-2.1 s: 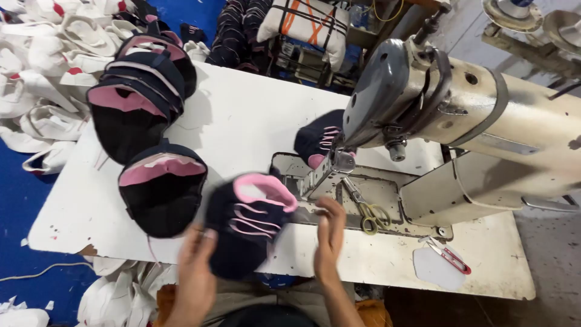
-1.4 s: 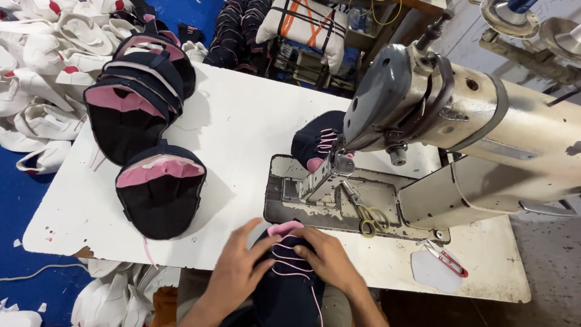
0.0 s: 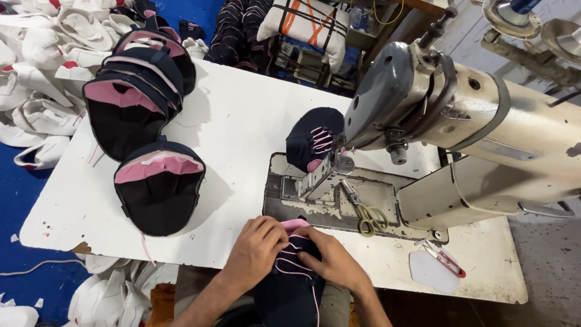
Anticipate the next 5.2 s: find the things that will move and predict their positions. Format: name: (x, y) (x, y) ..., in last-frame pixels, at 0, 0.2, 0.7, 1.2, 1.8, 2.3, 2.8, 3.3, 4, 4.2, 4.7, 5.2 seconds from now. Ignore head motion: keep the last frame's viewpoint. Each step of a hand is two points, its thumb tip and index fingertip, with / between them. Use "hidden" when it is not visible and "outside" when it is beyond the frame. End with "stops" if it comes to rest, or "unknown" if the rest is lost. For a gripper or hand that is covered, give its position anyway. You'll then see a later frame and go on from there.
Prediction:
navy shoe upper with pink lining and laces: (289, 275) (290, 274) (290, 270) (292, 265) (291, 264) (301, 272) (305, 274) (301, 277) (304, 278) (303, 279) (287, 240) (289, 238)
left hand: (285, 244)/(282, 241) (282, 247)/(280, 238) (282, 244)/(278, 238) (279, 242)/(283, 232) (280, 247)/(283, 240) (310, 252)/(303, 248) (282, 264)/(284, 260) (270, 246)/(266, 247) (296, 248)/(293, 244) (300, 250)/(295, 247) (346, 326)/(343, 317) (210, 144)/(214, 147)
right hand: (300, 257)/(296, 237) (303, 258)/(297, 238) (311, 245)/(303, 231) (307, 240)/(300, 233) (304, 238)/(298, 228) (311, 248)/(300, 229) (320, 233)/(305, 236) (306, 263)/(304, 244) (310, 265)/(308, 240) (309, 266)/(307, 239) (298, 234)/(303, 215) (315, 236)/(319, 217)

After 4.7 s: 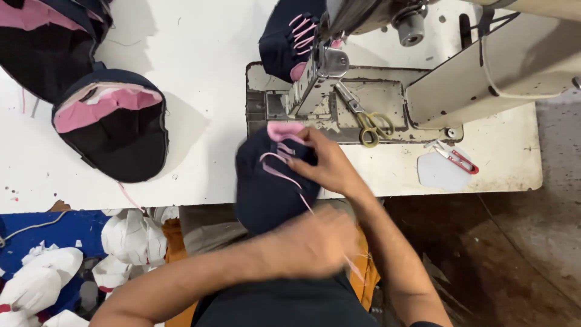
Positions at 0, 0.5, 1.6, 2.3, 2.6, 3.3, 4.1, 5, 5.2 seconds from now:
navy shoe upper with pink lining and laces: (275, 178) (277, 175) (276, 178) (283, 165) (280, 163) (283, 166) (272, 147) stops
left hand: (346, 259)/(343, 251) (153, 70)/(160, 74) (228, 140)/(233, 128) (253, 167)/(249, 167) (258, 166)/(251, 168) (266, 158)/(262, 151) (294, 199)/(290, 195) (279, 177)/(275, 177) (285, 178)/(281, 176)
right hand: (288, 169)/(292, 146) (307, 169)/(312, 146) (288, 192)/(301, 153) (294, 180)/(312, 150) (289, 180)/(310, 150) (286, 184)/(304, 153) (287, 163)/(303, 127) (280, 160)/(298, 132) (277, 159)/(295, 133)

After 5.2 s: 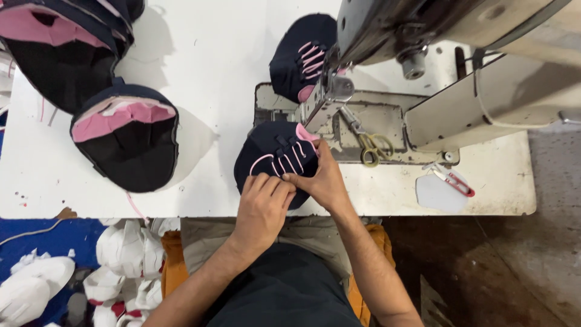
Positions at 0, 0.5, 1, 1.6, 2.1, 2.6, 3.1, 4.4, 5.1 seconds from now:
navy shoe upper with pink lining and laces: (276, 163) (270, 166) (267, 164) (277, 179) (277, 178) (280, 181) (277, 183) (272, 178) (276, 171)
left hand: (293, 195)/(289, 192) (294, 205)/(297, 195) (304, 201)/(314, 190) (248, 151)/(248, 142) (261, 167)/(257, 168) (267, 161)/(262, 159) (271, 168)/(266, 163) (294, 202)/(306, 195) (289, 195)/(287, 193)
right hand: (284, 176)/(302, 150) (302, 161)/(302, 152) (301, 160)/(312, 149) (286, 189)/(303, 161) (285, 190)/(300, 163) (287, 192)/(301, 166) (286, 198)/(296, 170) (304, 181)/(300, 161) (300, 165)/(297, 160)

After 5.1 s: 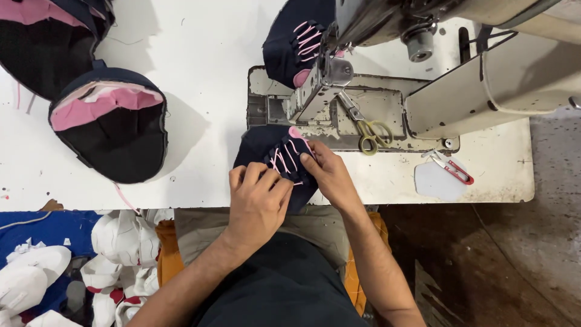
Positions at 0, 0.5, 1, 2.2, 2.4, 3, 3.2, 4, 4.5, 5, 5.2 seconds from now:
navy shoe upper with pink lining and laces: (277, 163) (270, 161) (289, 196) (292, 217) (292, 216) (292, 216) (292, 216) (294, 196) (311, 142) (309, 131) (311, 129)
left hand: (291, 188)/(288, 186) (304, 192)/(308, 179) (296, 169)/(299, 159) (296, 188)/(289, 176) (295, 187)/(289, 174) (294, 186)/(290, 173) (294, 186)/(287, 175) (300, 164)/(292, 150) (314, 90)/(307, 85) (310, 79)/(309, 73) (310, 82)/(308, 76)
right hand: (302, 156)/(298, 151) (305, 157)/(303, 152) (302, 165)/(295, 154) (307, 192)/(301, 179) (307, 188)/(302, 178) (305, 187)/(304, 179) (306, 187)/(305, 179) (311, 168)/(311, 158) (331, 92)/(344, 68) (331, 83)/(327, 71) (332, 83)/(333, 63)

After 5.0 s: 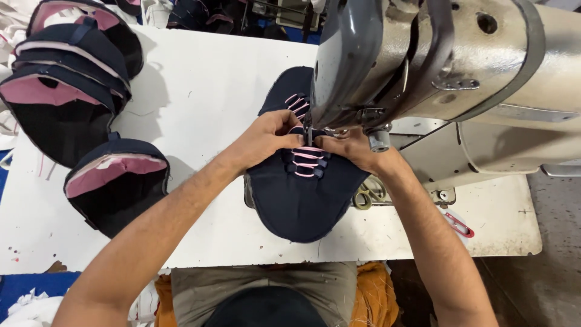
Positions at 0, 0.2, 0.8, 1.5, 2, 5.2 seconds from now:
navy shoe upper with pink lining and laces: (303, 183) (305, 181) (307, 183) (307, 179) (272, 119) (272, 119)
left hand: (300, 142)/(299, 135) (299, 145)/(298, 138) (299, 142)/(294, 131) (299, 137)/(296, 125) (268, 93)/(256, 77) (182, 183)/(152, 170)
right hand: (320, 142)/(317, 130) (321, 141)/(323, 122) (381, 147)/(393, 121) (471, 170)/(513, 168) (485, 162)/(527, 156) unknown

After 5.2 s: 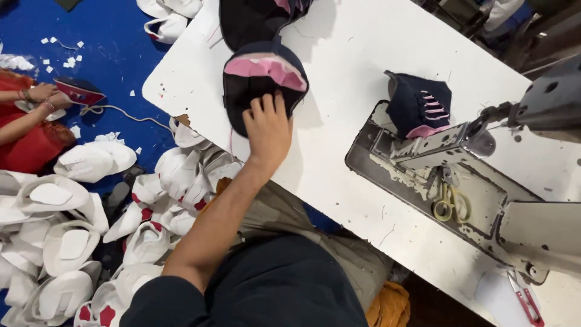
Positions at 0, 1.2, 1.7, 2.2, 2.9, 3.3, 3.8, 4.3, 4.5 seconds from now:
navy shoe upper with pink lining and laces: (263, 86) (379, 235) (373, 243) (375, 259) (376, 260) (385, 241) (393, 249) (389, 247) (389, 246)
left hand: (292, 118)/(278, 93) (341, 208)/(360, 205) (359, 213)/(359, 207) (364, 227)/(365, 221) (360, 243)/(366, 232) (348, 201)/(345, 198) (358, 214)/(360, 210) (361, 219)/(364, 215) (358, 220)/(360, 217)

